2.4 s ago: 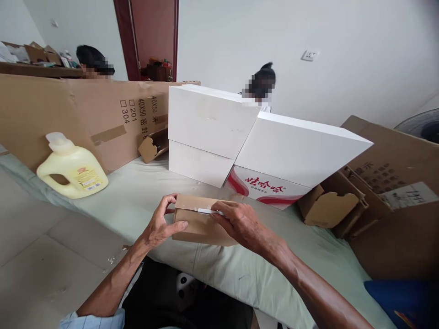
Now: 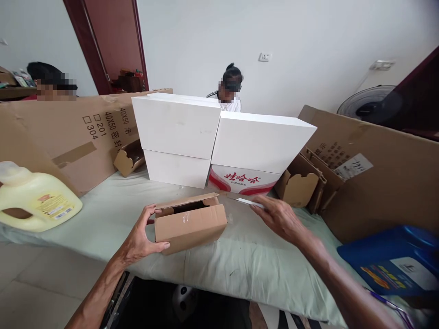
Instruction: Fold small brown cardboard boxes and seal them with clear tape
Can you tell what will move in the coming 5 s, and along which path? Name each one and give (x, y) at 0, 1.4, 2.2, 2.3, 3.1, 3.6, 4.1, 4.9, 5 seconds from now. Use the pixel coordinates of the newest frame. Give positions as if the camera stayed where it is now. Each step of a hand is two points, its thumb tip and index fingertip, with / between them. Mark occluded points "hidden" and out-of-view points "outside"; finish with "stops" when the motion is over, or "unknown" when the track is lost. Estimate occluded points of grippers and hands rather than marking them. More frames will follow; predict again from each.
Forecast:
small brown cardboard box: (190, 224) (184, 235) (185, 234) (185, 234) (185, 235) (183, 234) (185, 238) (196, 240) (196, 240)
white utility knife: (255, 205) hidden hidden hidden hidden hidden hidden (264, 279) (264, 279)
strip of clear tape: hidden hidden hidden hidden (185, 214) (160, 200) (171, 214) (202, 232) (204, 232)
left hand: (167, 241)/(161, 214) (177, 234)/(180, 225) (177, 225)/(180, 229) (177, 225)/(180, 231) (178, 218)/(179, 227) (161, 192)/(159, 198) (170, 206)/(172, 208) (195, 229)/(204, 235) (195, 234)/(209, 238)
right hand: (246, 209)/(246, 211) (195, 232)/(195, 217) (195, 232)/(195, 217) (195, 232)/(195, 217) (194, 232)/(195, 219) (195, 231)/(195, 215) (190, 226)/(188, 216) (202, 230)/(194, 237) (203, 231)/(195, 238)

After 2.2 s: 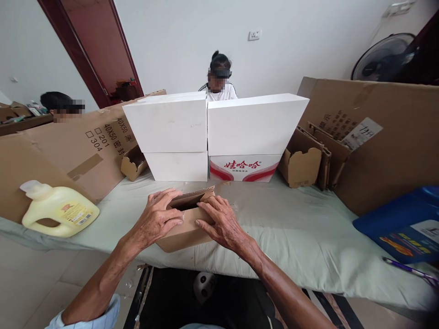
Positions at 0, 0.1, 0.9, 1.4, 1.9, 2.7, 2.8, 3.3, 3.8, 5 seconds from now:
strip of clear tape: hidden hidden (184, 204) (157, 193) (168, 204) (193, 214) (194, 214) (193, 220) (193, 227) (164, 187)
left hand: (179, 215)/(183, 219) (179, 215)/(183, 220) (179, 209)/(180, 217) (158, 186)/(157, 192) (166, 197)/(169, 199) (189, 214)/(197, 217) (189, 218)/(201, 219) (190, 221)/(196, 224) (190, 224)/(187, 236) (164, 189)/(169, 193)
right hand: (196, 219)/(195, 206) (196, 219)/(196, 207) (195, 220)/(195, 208) (196, 219)/(195, 204) (185, 213)/(184, 204) (192, 212)/(190, 221) (194, 213)/(190, 222) (194, 219)/(190, 225) (197, 233)/(191, 233) (201, 230)/(192, 214)

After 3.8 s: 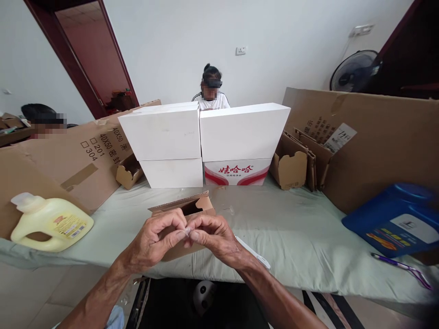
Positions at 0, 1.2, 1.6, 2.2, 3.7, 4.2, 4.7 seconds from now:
strip of clear tape: (187, 231) (159, 194) (164, 173) hidden hidden hidden hidden
left hand: (184, 229)/(182, 241) (159, 196)/(164, 200) (161, 172)/(164, 178) unknown
right hand: (191, 236)/(185, 238) (196, 234)/(187, 219) (200, 226)/(198, 212) (201, 225)/(198, 214) (205, 239)/(208, 244) (205, 233)/(204, 222) (206, 230)/(211, 202)

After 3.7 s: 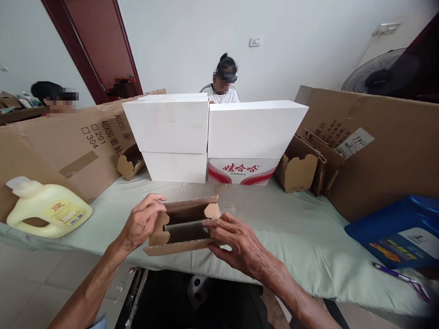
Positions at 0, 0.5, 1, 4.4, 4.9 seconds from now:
small brown cardboard box: (183, 227) (185, 223) (191, 221) (328, 167) (333, 166)
left hand: (157, 206)/(166, 212) (166, 215)/(163, 216) (159, 246)/(154, 211) unknown
right hand: (209, 238)/(212, 244) (208, 232)/(208, 221) (210, 229)/(217, 201) (324, 175)/(329, 175) (322, 193)/(326, 189)

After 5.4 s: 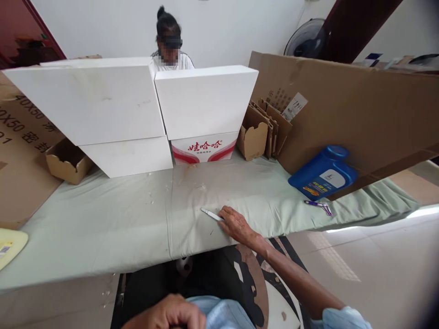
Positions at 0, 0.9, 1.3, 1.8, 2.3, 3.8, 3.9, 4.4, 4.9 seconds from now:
white utility knife: (217, 218) (237, 202) (237, 201) (237, 201) (237, 201) (236, 199) (236, 199) (235, 202) (234, 206)
clear tape scraps: hidden hidden hidden hidden (150, 176) (155, 165) (154, 164) (154, 167) (167, 173)
right hand: (219, 220)/(220, 219) (239, 203)/(238, 205) (238, 203)/(238, 204) (236, 202)/(237, 203) (236, 203)/(237, 203) (236, 202)/(236, 202) (236, 202)/(236, 202) (218, 191)/(219, 190) (165, 170)/(166, 178)

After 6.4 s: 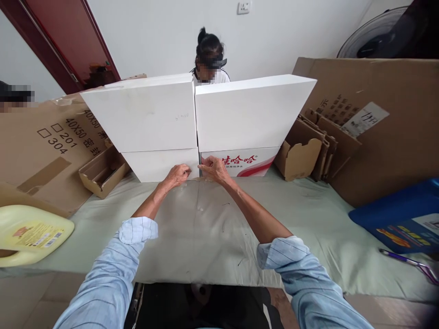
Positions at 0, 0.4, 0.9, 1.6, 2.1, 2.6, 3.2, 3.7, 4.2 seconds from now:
small brown cardboard box: (105, 171) (105, 171) (105, 171) (105, 171) (84, 175) (46, 199) (161, 264) (168, 251) (183, 262)
white utility knife: (269, 239) (269, 239) (269, 239) (269, 239) (261, 230) (263, 231) (269, 249) stops
left hand: (195, 172)/(191, 173) (191, 170)/(187, 171) (197, 162)/(193, 162) (192, 170)/(189, 165) (111, 180)/(106, 174) (77, 199)/(70, 198) (139, 272)/(145, 279) (151, 272)/(137, 221) (156, 283)/(141, 223)
right hand: (197, 165)/(206, 167) (207, 162)/(207, 168) (155, 223)/(156, 208) outside (262, 234)/(263, 225) (265, 235)/(263, 230) (218, 257)/(221, 215) unknown

